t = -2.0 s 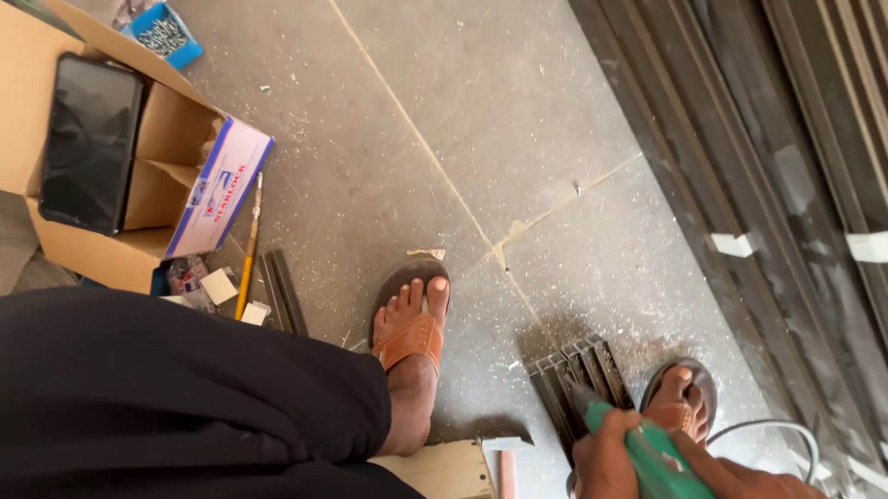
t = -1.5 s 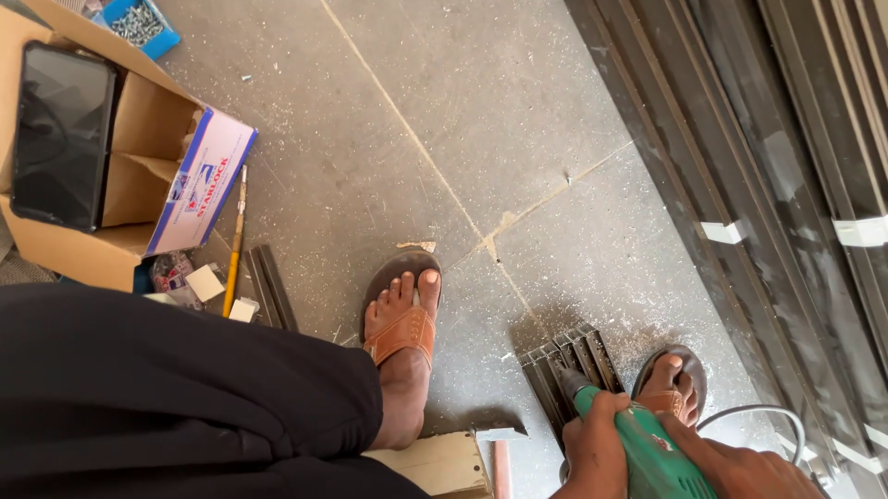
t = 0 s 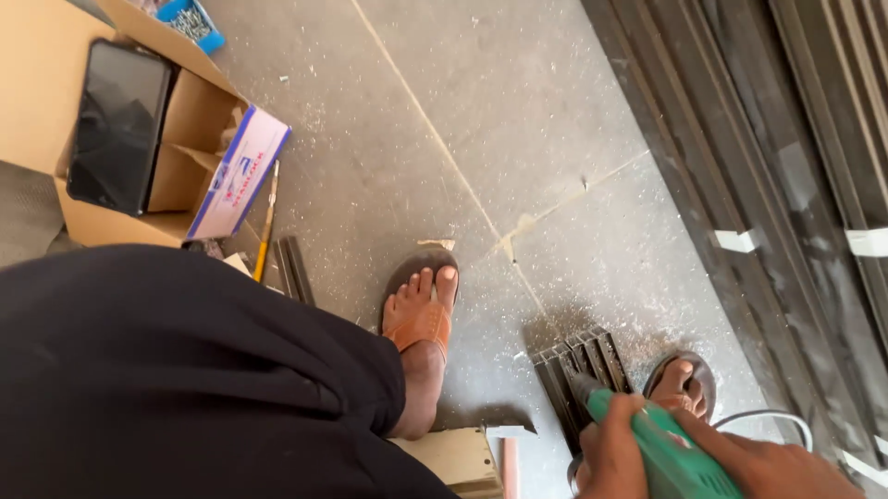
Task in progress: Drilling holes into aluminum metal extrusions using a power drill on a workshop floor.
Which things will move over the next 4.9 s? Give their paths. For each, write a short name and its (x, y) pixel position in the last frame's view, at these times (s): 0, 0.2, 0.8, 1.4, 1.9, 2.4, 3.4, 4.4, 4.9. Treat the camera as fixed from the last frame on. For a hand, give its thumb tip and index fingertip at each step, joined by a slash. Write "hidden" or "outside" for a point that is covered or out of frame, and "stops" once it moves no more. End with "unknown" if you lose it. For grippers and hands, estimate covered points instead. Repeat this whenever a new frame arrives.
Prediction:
green corded power drill: (659, 446) (645, 444) (654, 442) (648, 444) (643, 440) (629, 428) (654, 443) stops
left hand: (627, 399)/(636, 417) (642, 414)/(640, 414) (642, 403)/(616, 419) (638, 403)/(622, 415) (631, 401)/(618, 413) (617, 396)/(615, 401) (638, 399)/(617, 415) (639, 402)/(623, 414) (635, 409)/(633, 410)
right hand: (710, 485)/(680, 408) (702, 488)/(671, 422) (696, 492)/(667, 408) outside/(661, 407) outside/(653, 405) (699, 487)/(640, 396) (701, 492)/(666, 402) (702, 483)/(663, 400) (704, 469)/(662, 400)

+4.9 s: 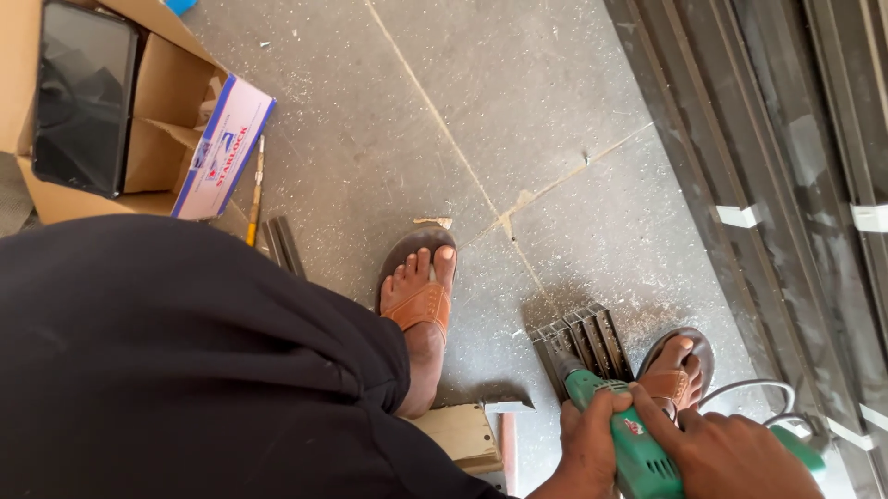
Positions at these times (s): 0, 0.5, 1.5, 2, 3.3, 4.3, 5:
green corded power drill: (630, 432) (630, 421) (621, 414) (611, 411) (625, 404) (632, 403) (623, 409)
left hand: (618, 394)/(615, 393) (619, 392)/(601, 394) (606, 369)/(586, 388) (592, 363)/(594, 381) (607, 356)/(584, 392) (609, 355)/(581, 392) (600, 356)/(591, 390)
right hand: (683, 455)/(645, 384) (683, 451)/(642, 388) (663, 439)/(633, 370) (657, 439)/(617, 362) (680, 425)/(634, 356) (683, 434)/(632, 356) (651, 460)/(626, 360)

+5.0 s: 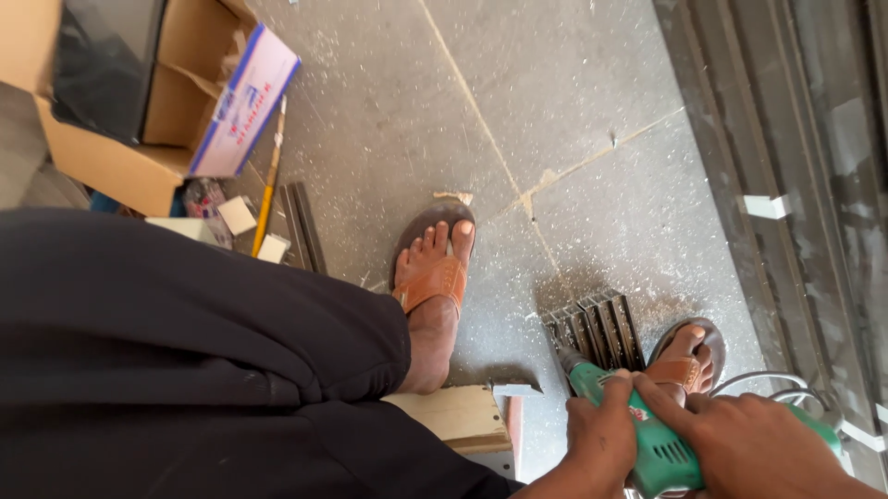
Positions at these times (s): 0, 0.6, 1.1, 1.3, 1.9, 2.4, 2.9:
green corded power drill: (642, 426) (645, 424) (667, 419) (688, 395) (726, 358) (698, 256) outside
left hand: (623, 370)/(607, 403) (618, 368)/(614, 397) (643, 371)/(609, 395) (703, 360)/(649, 357) (740, 370)/(687, 308) (692, 288)/(680, 248) outside
right hand: (672, 480)/(648, 376) outside/(644, 380) (737, 485)/(675, 363) (767, 484)/(712, 350) (808, 453)/(784, 371) outside outside

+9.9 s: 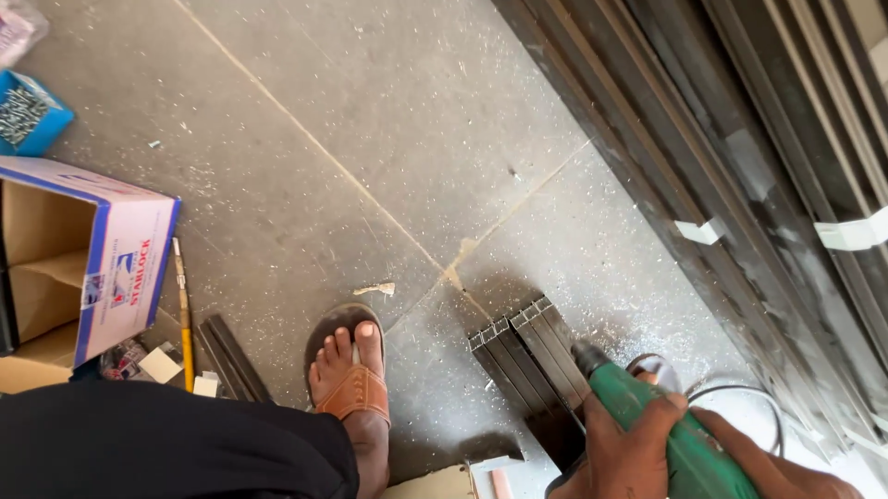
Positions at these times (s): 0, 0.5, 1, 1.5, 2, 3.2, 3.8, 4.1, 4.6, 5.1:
green corded power drill: (673, 432) (667, 420) (662, 407) (680, 406) (689, 397) (696, 393) (690, 386) (678, 376) (642, 358) (661, 365)
left hand: (666, 392)/(628, 374) (650, 374)/(648, 374) (640, 369)/(623, 376) (651, 371)/(630, 364) (663, 361)/(627, 369) (649, 356)/(621, 386) (642, 349)/(639, 365) (630, 340)/(633, 355) (596, 324)/(625, 345) (616, 334)/(608, 354)
right hand: (713, 477)/(698, 409) (721, 474)/(690, 386) (692, 452)/(668, 370) (717, 445)/(688, 367) (735, 428)/(704, 365) (737, 425)/(713, 351) (723, 422)/(702, 343) (747, 448)/(687, 332) (705, 405)/(634, 316) (716, 420)/(659, 330)

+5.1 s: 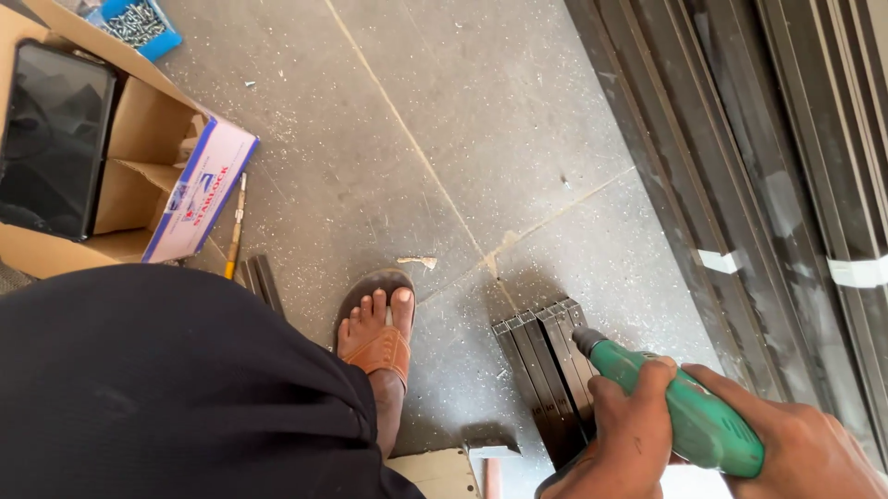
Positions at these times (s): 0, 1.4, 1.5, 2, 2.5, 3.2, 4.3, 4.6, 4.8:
green corded power drill: (680, 402) (686, 419) (689, 413) (685, 411) (690, 411) (695, 411) (681, 403) stops
left hand: (664, 357)/(640, 377) (676, 376)/(644, 389) (672, 374)/(640, 386) (672, 364)/(639, 377) (674, 364)/(630, 390) (676, 366)/(623, 391) (656, 357)/(635, 380) (654, 360)/(628, 383) (656, 357)/(628, 382)
right hand: (731, 458)/(692, 367) (712, 460)/(704, 379) (712, 457)/(705, 372) (702, 462)/(699, 374) (733, 471)/(702, 376) (743, 462)/(711, 369) (743, 460)/(698, 361) stops

